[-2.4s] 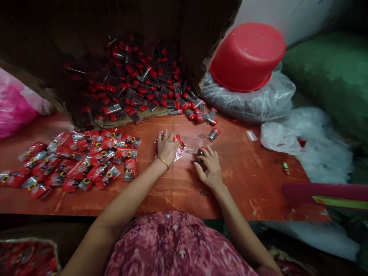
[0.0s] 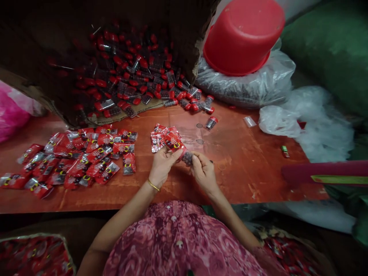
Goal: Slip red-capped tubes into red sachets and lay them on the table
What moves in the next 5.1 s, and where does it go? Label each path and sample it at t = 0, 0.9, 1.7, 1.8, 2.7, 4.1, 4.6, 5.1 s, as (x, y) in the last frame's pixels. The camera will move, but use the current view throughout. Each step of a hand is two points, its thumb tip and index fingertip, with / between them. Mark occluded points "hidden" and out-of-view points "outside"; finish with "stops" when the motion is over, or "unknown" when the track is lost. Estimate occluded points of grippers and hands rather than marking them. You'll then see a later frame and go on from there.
red-capped clear tube: (186, 157) (175, 153) (173, 146) (173, 147) (167, 151) (145, 158) stops
red printed sachet: (175, 146) (167, 142) (169, 142) (168, 143) (164, 149) (145, 158) stops
red-capped clear tube: (212, 123) (212, 123) (212, 123) (212, 123) (212, 123) (203, 131) (207, 132) (207, 132)
red printed sachet: hidden hidden hidden hidden hidden hidden (174, 130) (180, 136)
left hand: (185, 150)/(178, 146) (178, 143)/(177, 144) (181, 147)/(180, 156) (180, 146)/(181, 154) (174, 153)/(178, 156) (176, 137)/(177, 137) (175, 132)/(175, 130) (185, 138)/(183, 145)
right hand: (193, 157)/(186, 156) (182, 155)/(177, 154) (182, 150)/(180, 152) (182, 149)/(181, 152) (170, 160)/(177, 157) (199, 136)/(201, 130) (189, 137)/(185, 135) (188, 138)/(186, 147)

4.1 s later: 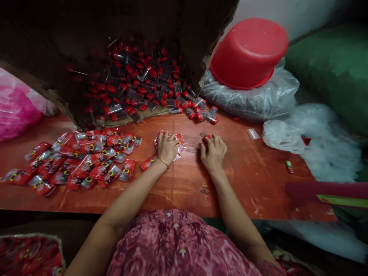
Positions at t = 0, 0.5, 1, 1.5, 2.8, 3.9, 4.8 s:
red-capped clear tube: (207, 140) (211, 141) (211, 141) (210, 142) (191, 159) (181, 151) (181, 154)
red printed sachet: hidden (178, 137) (184, 144) (178, 141) (185, 147) (178, 145) (180, 151)
left hand: (179, 144)/(181, 144) (180, 139)/(179, 137) (189, 146)/(186, 153) (181, 140)/(179, 143) (194, 155)/(190, 152) (189, 154)/(188, 154) (185, 156)/(186, 158)
right hand: (202, 144)/(204, 139) (193, 145)/(188, 143) (192, 147)/(189, 155) (208, 145)/(213, 141) (199, 163)/(192, 159) (191, 159)/(189, 158) (183, 163)/(189, 158)

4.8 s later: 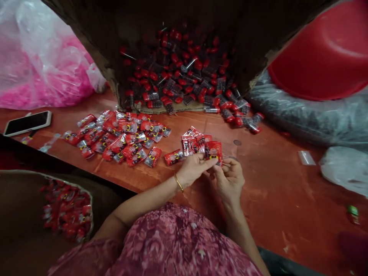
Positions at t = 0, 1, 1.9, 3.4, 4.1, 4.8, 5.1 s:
red-capped clear tube: hidden hidden (247, 156) (242, 157) (222, 168) (221, 177) (220, 178)
red printed sachet: hidden hidden (212, 140) (220, 149) (212, 153) stops
left hand: (221, 159)/(218, 161) (206, 147)/(208, 144) (210, 145)/(209, 145) (218, 148)/(214, 151) (211, 148)/(206, 151) (215, 153)/(205, 160) (214, 150)/(205, 158)
right hand: (214, 165)/(221, 162) (241, 128)/(245, 117) (223, 156)/(221, 151) (239, 164)/(241, 156) (227, 175)/(222, 172) (228, 183)/(221, 182) (229, 183)/(219, 184)

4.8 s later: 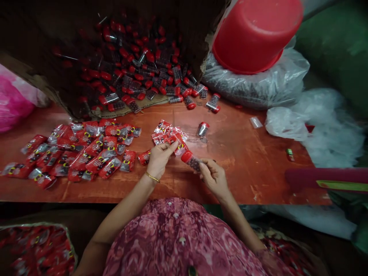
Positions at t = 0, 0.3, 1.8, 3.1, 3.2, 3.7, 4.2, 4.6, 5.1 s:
red-capped clear tube: (191, 161) (189, 163) (185, 158) (182, 148) (182, 144) (163, 144) (128, 160) stops
red printed sachet: (178, 144) (177, 144) (178, 140) (177, 138) (179, 141) (161, 141) (128, 160) stops
left hand: (181, 141)/(175, 150) (179, 139)/(175, 148) (183, 146)/(180, 142) (182, 146)/(180, 154) (187, 150)/(185, 153) (170, 143)/(170, 150) (156, 136)/(160, 139) (180, 138)/(181, 138) (180, 139)/(175, 129)
right hand: (200, 164)/(195, 165) (199, 164)/(193, 168) (195, 160)/(189, 163) (191, 154)/(185, 153) (188, 153)/(184, 151) (167, 154)/(166, 158) (198, 128)/(206, 125) (196, 139)/(202, 129) (185, 135)/(182, 141)

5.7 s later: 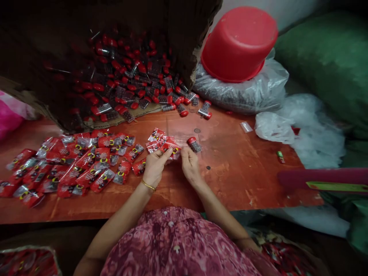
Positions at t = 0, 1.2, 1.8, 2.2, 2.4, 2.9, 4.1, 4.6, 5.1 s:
red-capped clear tube: (194, 144) (183, 162) (178, 155) (167, 149) (136, 143) (134, 153) stops
red printed sachet: (174, 146) (170, 148) (170, 146) (165, 146) (134, 142) (134, 153) stops
red-capped clear tube: (204, 114) (204, 114) (204, 114) (204, 114) (204, 114) (196, 137) (200, 144) (200, 144) (201, 147)
red printed sachet: hidden hidden hidden hidden hidden hidden (177, 139) (174, 145) (170, 150)
left hand: (176, 148)/(172, 153) (171, 149)/(168, 153) (178, 154)/(174, 156) (173, 152)/(172, 152) (144, 143)/(144, 146) (174, 149)/(175, 145) (176, 148)/(172, 142) (179, 148)/(176, 150) (171, 146)/(169, 150)
right hand: (184, 147)/(179, 153) (184, 166)/(184, 162) (177, 158)/(177, 159) (171, 157)/(173, 156) (176, 134)/(178, 135) (201, 142)/(192, 138) (182, 144)/(179, 149) (185, 150)/(180, 157) (199, 152)/(204, 142)

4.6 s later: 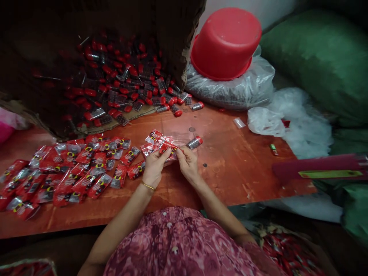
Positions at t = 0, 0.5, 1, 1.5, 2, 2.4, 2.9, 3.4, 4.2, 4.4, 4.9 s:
red-capped clear tube: (195, 143) (196, 146) (187, 165) (185, 169) (179, 164) (174, 158) (161, 151) (68, 154) hidden hidden hidden
red printed sachet: (169, 146) (165, 151) (167, 152) (166, 153) (169, 151) (167, 149) (161, 147) (65, 154) hidden hidden hidden
red-capped clear tube: (176, 110) (176, 110) (176, 110) (176, 110) (176, 110) (176, 110) (176, 110) (176, 110) (177, 123) (182, 137) (190, 151)
left hand: (174, 149)/(171, 151) (166, 147)/(164, 151) (168, 150)/(165, 157) (169, 152)/(169, 157) (177, 157)/(174, 156) (175, 154)/(175, 156) (166, 153)/(169, 162) (61, 149)/(82, 148) (57, 149)/(83, 143) (142, 147)/(144, 145) (168, 150)/(168, 150)
right hand: (180, 149)/(176, 157) (195, 150)/(199, 141) (191, 166)/(187, 161) (188, 166)/(183, 166) (185, 162)/(180, 161) (184, 158)/(181, 157) (172, 154)/(170, 151) (166, 141)/(165, 142) (178, 126)/(179, 119) (185, 141)/(183, 133) (188, 153)/(188, 146)

